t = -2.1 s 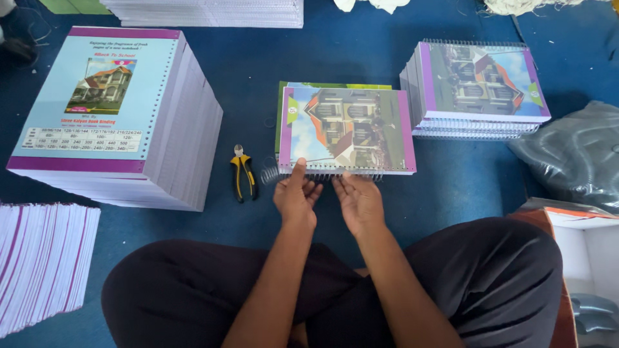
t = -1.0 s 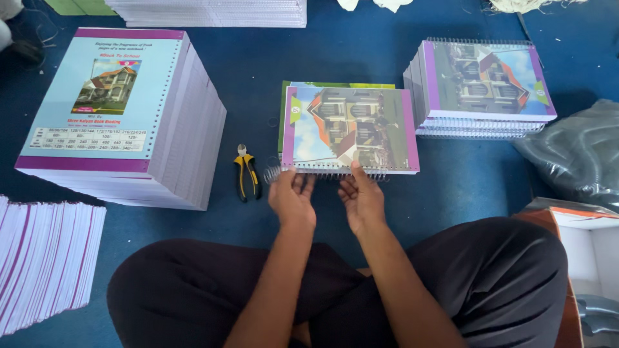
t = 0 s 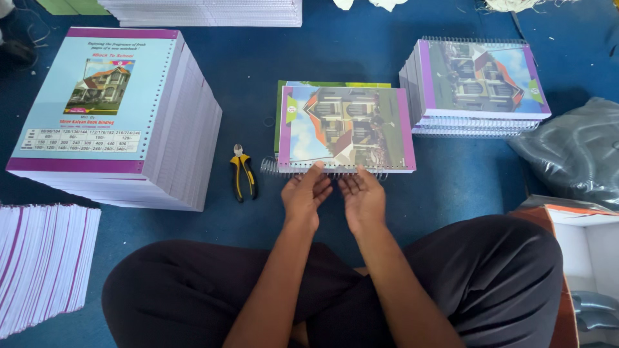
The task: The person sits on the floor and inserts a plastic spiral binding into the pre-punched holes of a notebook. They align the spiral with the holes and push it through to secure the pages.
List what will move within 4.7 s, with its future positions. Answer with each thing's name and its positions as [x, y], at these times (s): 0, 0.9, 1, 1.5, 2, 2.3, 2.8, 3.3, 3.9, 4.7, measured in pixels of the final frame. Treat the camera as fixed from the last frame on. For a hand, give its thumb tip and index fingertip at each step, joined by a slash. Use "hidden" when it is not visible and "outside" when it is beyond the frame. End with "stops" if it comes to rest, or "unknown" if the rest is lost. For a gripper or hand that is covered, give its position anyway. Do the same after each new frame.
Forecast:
left hand: [319, 165]/[314, 171] [315, 162]/[317, 168] [320, 167]/[317, 165] [327, 168]/[320, 174] [322, 166]/[319, 172] [315, 164]/[313, 163] [324, 171]/[318, 167] [320, 167]/[318, 167] [327, 167]/[319, 175] [332, 164]/[327, 171]
right hand: [363, 165]/[354, 166] [365, 166]/[357, 170] [365, 162]/[357, 172] [388, 168]/[371, 166] [391, 170]/[373, 165] [389, 167]/[371, 167] [392, 160]/[372, 166] [374, 166]/[373, 166] [389, 163]/[374, 168] [365, 171]/[367, 167]

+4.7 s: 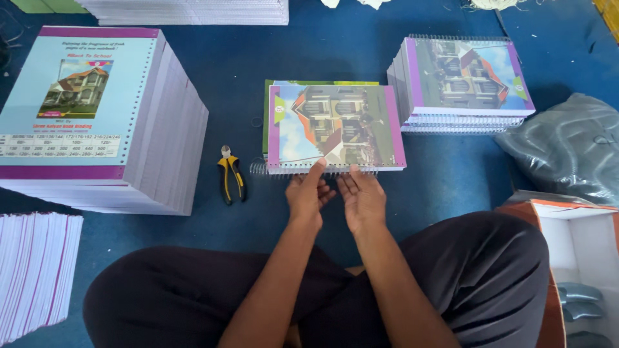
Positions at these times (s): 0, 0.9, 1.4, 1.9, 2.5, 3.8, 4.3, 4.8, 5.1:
left hand: [322, 163]/[317, 171] [329, 163]/[331, 173] [317, 165]/[312, 172] [316, 166]/[306, 158] [300, 159]/[302, 158] [299, 151]/[302, 160] [291, 158]/[291, 156] [313, 165]/[308, 165] [312, 158]/[309, 168]
right hand: [355, 170]/[357, 166] [358, 161]/[355, 166] [357, 169]/[360, 161] [357, 158]/[353, 169] [357, 159]/[357, 165] [382, 163]/[365, 163] [379, 166]/[363, 165] [381, 162]/[359, 164] [353, 170]/[356, 162]

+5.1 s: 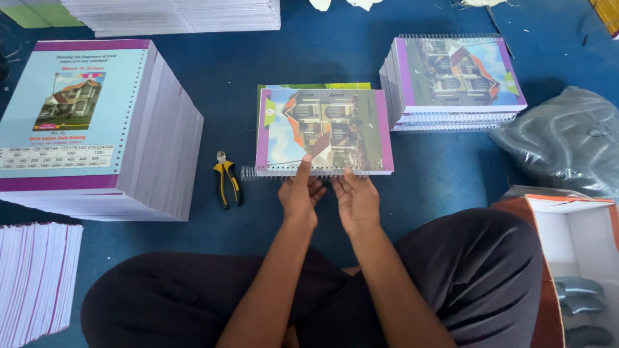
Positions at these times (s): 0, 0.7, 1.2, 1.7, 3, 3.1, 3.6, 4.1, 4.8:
left hand: [308, 160]/[306, 170] [327, 169]/[323, 175] [297, 170]/[300, 166] [303, 175]/[297, 170] [286, 170]/[285, 167] [288, 168]/[286, 169] [267, 167]/[272, 162] [259, 161]/[273, 163] [286, 161]/[295, 164]
right hand: [349, 170]/[352, 162] [345, 171]/[344, 167] [371, 168]/[358, 165] [353, 169]/[348, 164] [342, 164]/[342, 170] [345, 164]/[340, 169] [345, 166]/[346, 169] [345, 171]/[348, 165] [345, 172]/[351, 165]

